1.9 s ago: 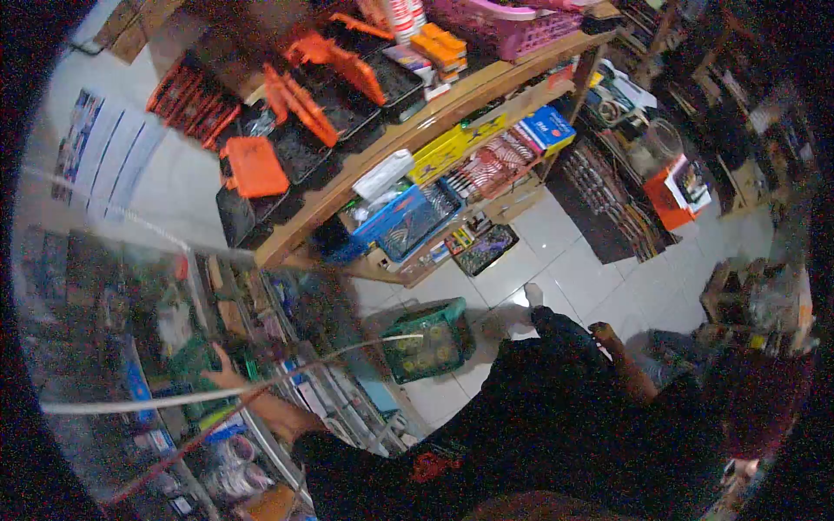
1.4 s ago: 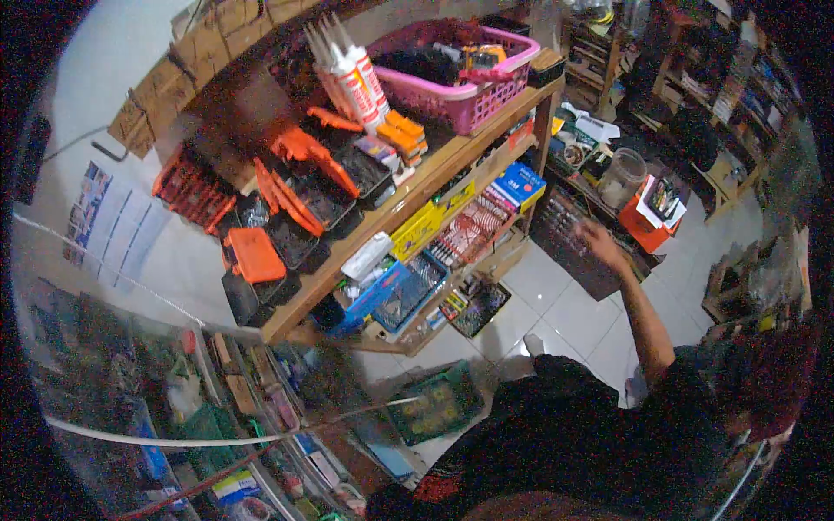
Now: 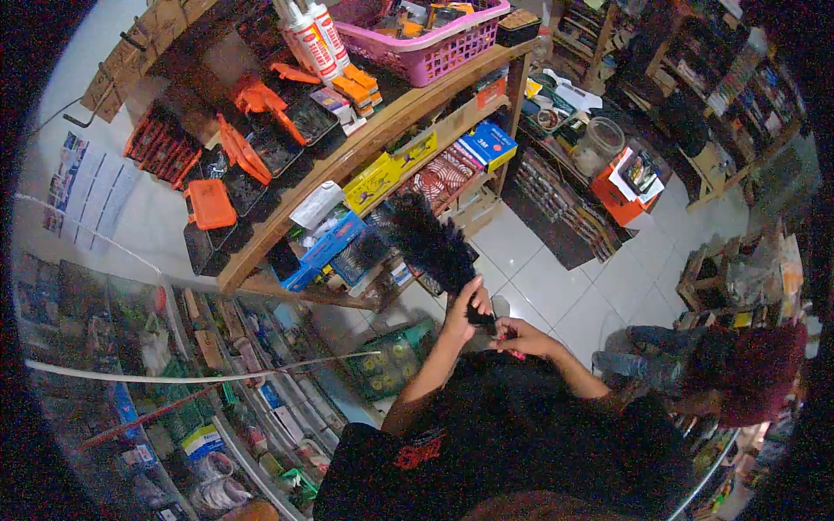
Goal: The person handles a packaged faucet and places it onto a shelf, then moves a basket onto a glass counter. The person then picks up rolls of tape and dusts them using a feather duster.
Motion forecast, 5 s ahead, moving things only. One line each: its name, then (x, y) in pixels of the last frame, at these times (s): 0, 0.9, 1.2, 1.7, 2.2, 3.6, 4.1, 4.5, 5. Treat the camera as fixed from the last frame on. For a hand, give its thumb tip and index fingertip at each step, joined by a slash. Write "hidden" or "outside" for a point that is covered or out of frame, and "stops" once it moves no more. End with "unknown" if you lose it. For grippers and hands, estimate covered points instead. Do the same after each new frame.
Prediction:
black feather duster: (440, 257) (540, 226) (559, 215) (529, 208) (537, 217) (570, 235) (540, 268) (493, 337) (495, 289)
left hand: (473, 277)/(472, 296) (429, 207)/(431, 210) (427, 201)/(424, 206) (314, 236)/(314, 234) (305, 226)/(306, 227) (474, 200)/(478, 208) (448, 357)/(446, 355) (406, 396)/(403, 393) (383, 391)/(376, 388)
right hand: (494, 349)/(497, 343) (565, 279)/(566, 284) (583, 274)/(581, 278) (564, 246)/(569, 253) (568, 259)/(572, 264) (582, 284)/(580, 292) (565, 297)/(568, 304) (538, 354)/(539, 356) (522, 307)/(526, 306)

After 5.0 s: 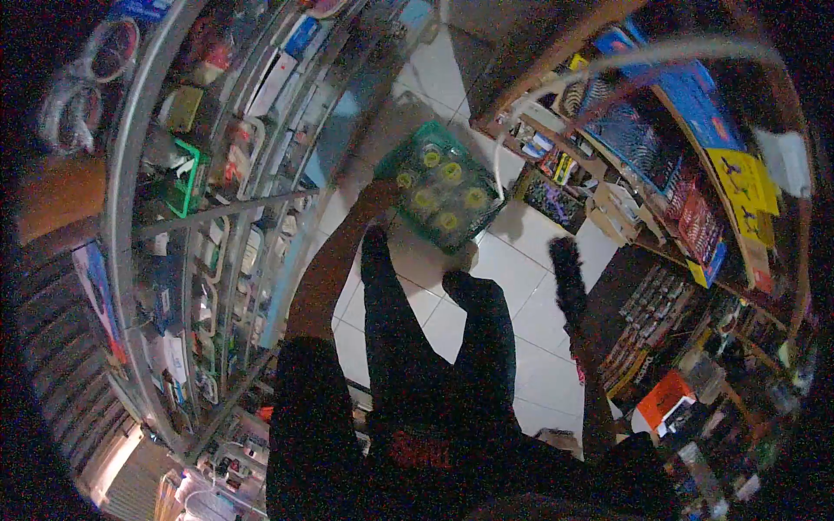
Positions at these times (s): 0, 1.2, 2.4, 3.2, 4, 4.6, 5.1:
black feather duster: (569, 289) (450, 300) (424, 301) (273, 117) (275, 56) (257, 35) (308, 45)
wrapped tape roll with yellow label: hidden (407, 175) outside outside hidden hidden hidden
left hand: (398, 195)/(396, 180) (422, 183)/(423, 157) outside outside outside outside outside
right hand: (570, 342)/(568, 343) (440, 344)/(443, 340) (393, 371)/(384, 376) (279, 339)/(289, 344) (313, 257)/(326, 251) (304, 214)/(314, 230) (372, 199)/(372, 224)

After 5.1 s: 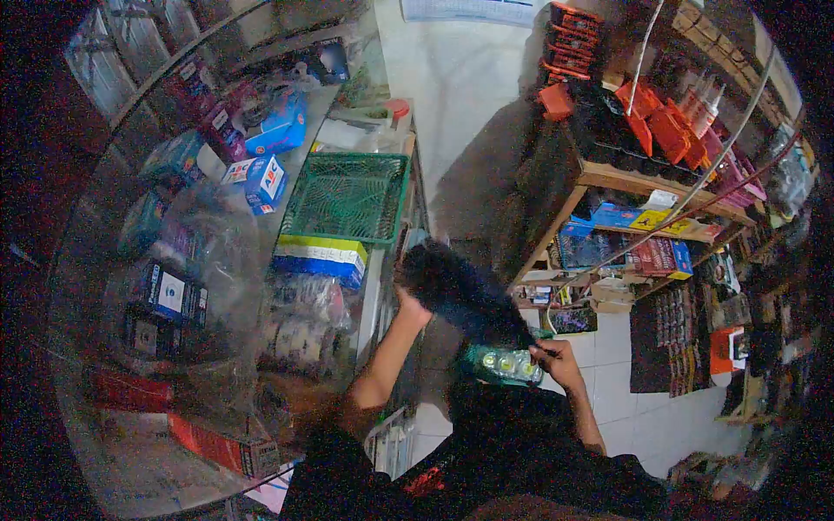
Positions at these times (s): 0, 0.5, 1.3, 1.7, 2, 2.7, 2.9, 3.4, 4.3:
black feather duster: (469, 300) (465, 295) (473, 295) (485, 279) (474, 292) (517, 267) (483, 291) (478, 291) (531, 267)
wrapped tape roll with yellow label: hidden hidden hidden (435, 283) (437, 285) (441, 289) (441, 306) (442, 288) (443, 257)
left hand: (404, 252)/(433, 241) (400, 256)/(424, 245) (405, 261)/(419, 252) (404, 256)/(416, 246) (408, 265)/(424, 255) (410, 256)/(440, 259) (408, 262)/(428, 255) (416, 255)/(437, 251) (440, 265)/(440, 252)
right hand: (534, 347)/(536, 357) (531, 344)/(531, 353) (536, 341)/(540, 356) (536, 340)/(539, 355) (534, 348)/(539, 364) (550, 341)/(550, 359) (541, 345)/(544, 361) (535, 343)/(537, 354) (550, 334)/(546, 354)

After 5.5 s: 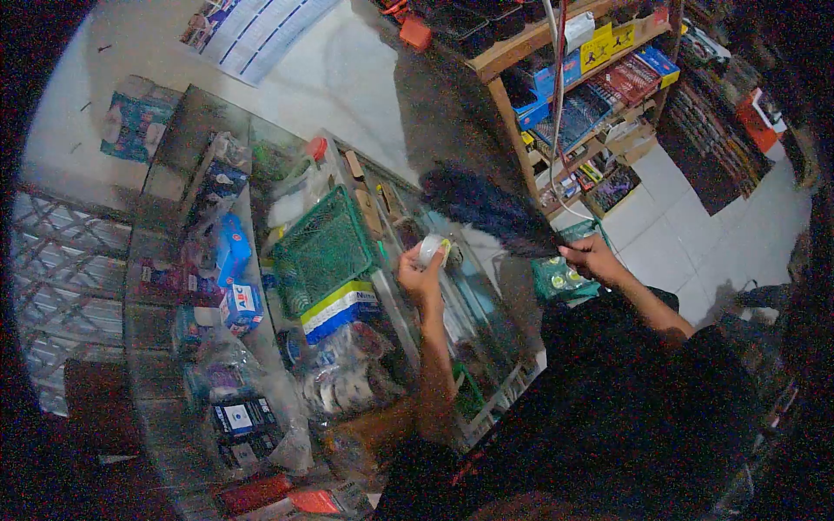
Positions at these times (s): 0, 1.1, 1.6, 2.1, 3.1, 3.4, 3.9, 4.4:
black feather duster: (495, 215) (486, 254) (482, 241) (465, 254) (472, 240) (472, 242) (473, 255) (475, 240)
wrapped tape roll with yellow label: (434, 249) (434, 251) (422, 244) (412, 267) (420, 261) stops
left hand: (438, 249)/(421, 245) (435, 250)/(435, 240) (413, 245)/(445, 235) (394, 251)/(418, 227) (403, 258)/(415, 234) (382, 258)/(411, 234) stops
right hand: (561, 252)/(572, 268) (548, 275)/(567, 289) (551, 269)/(570, 282) (547, 266)/(566, 279) (549, 269)/(552, 272) (556, 267)/(558, 266) stops

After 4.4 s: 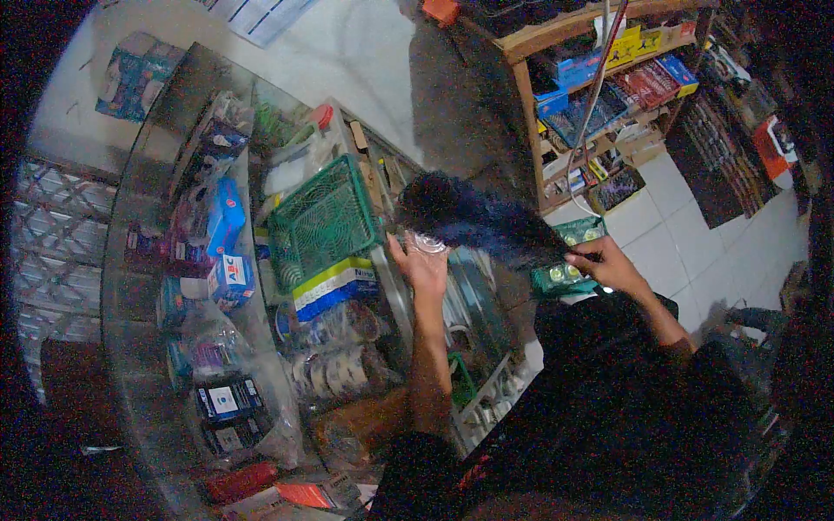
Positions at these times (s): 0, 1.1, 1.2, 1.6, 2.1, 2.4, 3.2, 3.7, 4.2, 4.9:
black feather duster: (486, 225) (488, 227) (486, 250) (485, 248) (491, 251) (492, 228) (490, 227) (486, 243) (488, 226) (488, 217)
left hand: (390, 236)/(412, 213) (392, 233)/(422, 210) (399, 231)/(421, 209) (443, 243)/(434, 222) (441, 239)/(439, 219) (417, 230)/(429, 215) (416, 234)/(430, 228) (436, 228)/(434, 209) (416, 233)/(423, 222) (413, 232)/(424, 220)
right hand: (570, 262)/(571, 262) (573, 261)/(591, 270) (572, 263)/(585, 271) (574, 262)/(594, 273) (579, 259)/(596, 270) (577, 253)/(595, 266) (575, 250)/(593, 262) (572, 254)/(595, 264) (572, 247)/(590, 258) (568, 250)/(586, 262)

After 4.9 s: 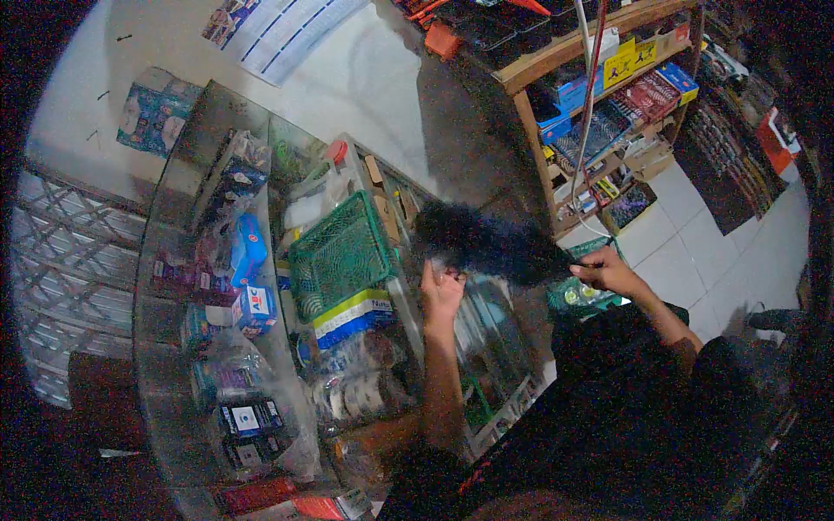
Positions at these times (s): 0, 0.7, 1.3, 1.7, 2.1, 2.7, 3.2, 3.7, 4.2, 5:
black feather duster: (496, 246) (496, 246) (491, 260) (491, 259) (490, 266) (487, 260) (481, 258) (485, 274) (488, 263) (492, 247)
left hand: (427, 263)/(437, 251) (435, 261)/(439, 251) (432, 260)/(439, 245) (442, 260)/(448, 247) (453, 272)/(448, 251) (428, 262)/(439, 248) (432, 263)/(440, 248) (427, 264)/(435, 251) (426, 264)/(436, 252) (434, 266)/(434, 255)

